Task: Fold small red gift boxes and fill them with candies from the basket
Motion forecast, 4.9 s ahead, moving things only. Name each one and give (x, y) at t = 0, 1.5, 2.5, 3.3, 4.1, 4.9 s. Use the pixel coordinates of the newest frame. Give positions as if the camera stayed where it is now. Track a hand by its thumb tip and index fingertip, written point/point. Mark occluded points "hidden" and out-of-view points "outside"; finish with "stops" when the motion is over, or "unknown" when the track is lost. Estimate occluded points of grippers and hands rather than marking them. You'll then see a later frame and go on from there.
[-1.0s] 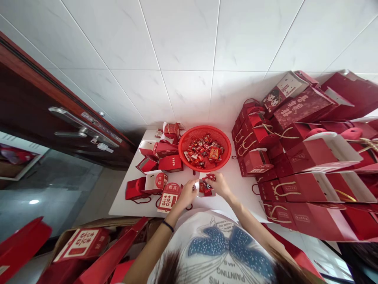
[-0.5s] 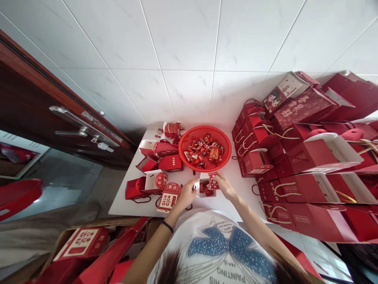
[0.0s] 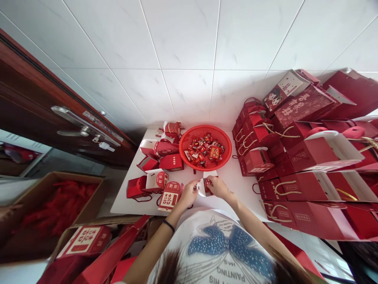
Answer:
small red gift box with gold lettering: (207, 186) (210, 190) (212, 191) (213, 187) (216, 186) (268, 183)
left hand: (195, 190)/(201, 180) (201, 190)/(204, 177) (208, 192)/(210, 181) (209, 185)/(210, 182) (211, 190)/(211, 189) (202, 183)/(201, 184)
right hand: (210, 184)/(207, 183) (219, 189)/(216, 181) (217, 192)/(214, 187) (213, 192)/(217, 178) (214, 194)/(214, 178) (274, 186)/(274, 159)

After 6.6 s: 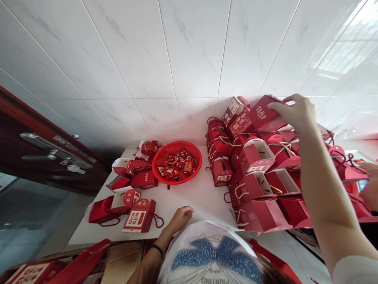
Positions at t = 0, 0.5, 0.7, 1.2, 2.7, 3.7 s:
small red gift box with gold lettering: (267, 115) (265, 116) (260, 122) (257, 127) (251, 131) (247, 133)
left hand: (191, 214)/(195, 214) (193, 209)/(197, 209) (192, 209)/(196, 210) (187, 215)/(190, 216) (140, 195)/(143, 194) (142, 212)/(145, 196)
right hand: (267, 105)/(281, 104) (263, 112)/(277, 108) (250, 118)/(269, 113) (248, 123)/(269, 119) (239, 121)/(264, 112) (178, 208)/(176, 205)

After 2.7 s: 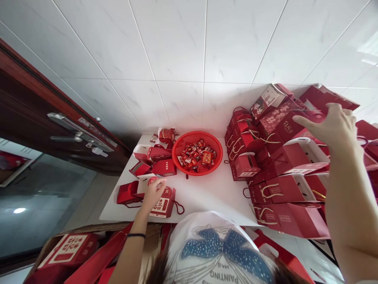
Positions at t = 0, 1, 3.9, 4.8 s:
red gift box with cream double-happiness label: (163, 203) (166, 202) (187, 188) (187, 188)
left hand: (165, 183)/(167, 181) (165, 198)/(166, 182) (188, 163)/(192, 160) (193, 161)/(194, 161)
right hand: (292, 114)/(324, 105) (204, 199)/(201, 195) unknown

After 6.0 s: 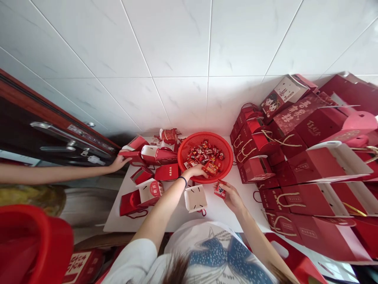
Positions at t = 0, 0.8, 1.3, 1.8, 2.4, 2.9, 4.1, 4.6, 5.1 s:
red gift box with cream double-happiness label: (195, 197) (197, 198) (204, 198) (205, 198) (205, 198) (205, 200) (212, 202) stops
red and orange snack packet: (209, 169) (191, 196) (200, 196) (204, 195) (204, 195) (204, 198) hidden hidden hidden
left hand: (208, 178)/(209, 175) (192, 202)/(195, 193) (197, 200)/(204, 193) (204, 172)/(208, 170) (207, 174)/(207, 174) (193, 199)/(199, 193) (202, 206)/(209, 194) (210, 202)/(216, 196) (212, 198)/(213, 197)
right hand: (219, 185)/(218, 182) (207, 197)/(205, 191) (212, 199)/(210, 197) (216, 200)/(214, 200) (216, 200)/(216, 201) (216, 203)/(218, 207) (219, 203)/(216, 192) (222, 207)/(221, 195) (219, 208)/(221, 215)

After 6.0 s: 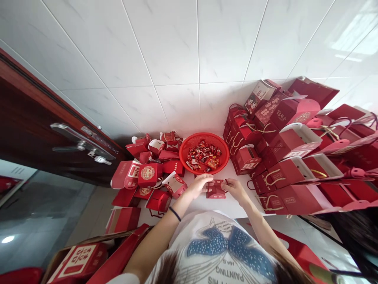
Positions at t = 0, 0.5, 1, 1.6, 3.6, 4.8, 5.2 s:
red gift box with cream double-happiness label: (216, 189) (268, 167) (363, 100) (325, 111) (324, 115) hidden hidden
red gift box with white lining and rounded flap: (175, 185) (175, 185) (175, 185) (175, 185) (207, 188) stops
left hand: (214, 179)/(214, 178) (250, 172)/(251, 168) (249, 169)/(247, 168) (276, 124)/(272, 120) (202, 191)/(209, 178) (200, 185)/(197, 178) (190, 181)/(189, 178)
right hand: (220, 184)/(223, 187) (282, 156)/(276, 159) outside (335, 84)/(329, 92) unknown

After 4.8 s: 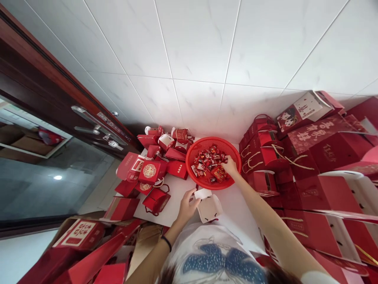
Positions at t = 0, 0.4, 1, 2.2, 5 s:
red and white candy packet: hidden hidden (225, 169) (225, 177) hidden
left hand: (198, 198)/(197, 188) (189, 190)/(189, 186) (209, 167)/(211, 157) (216, 167)/(214, 165) (207, 153)/(208, 149)
right hand: (221, 165)/(220, 159) (218, 162)/(217, 155) (223, 167)/(225, 164) (226, 175)/(225, 175) (210, 212)/(204, 207)

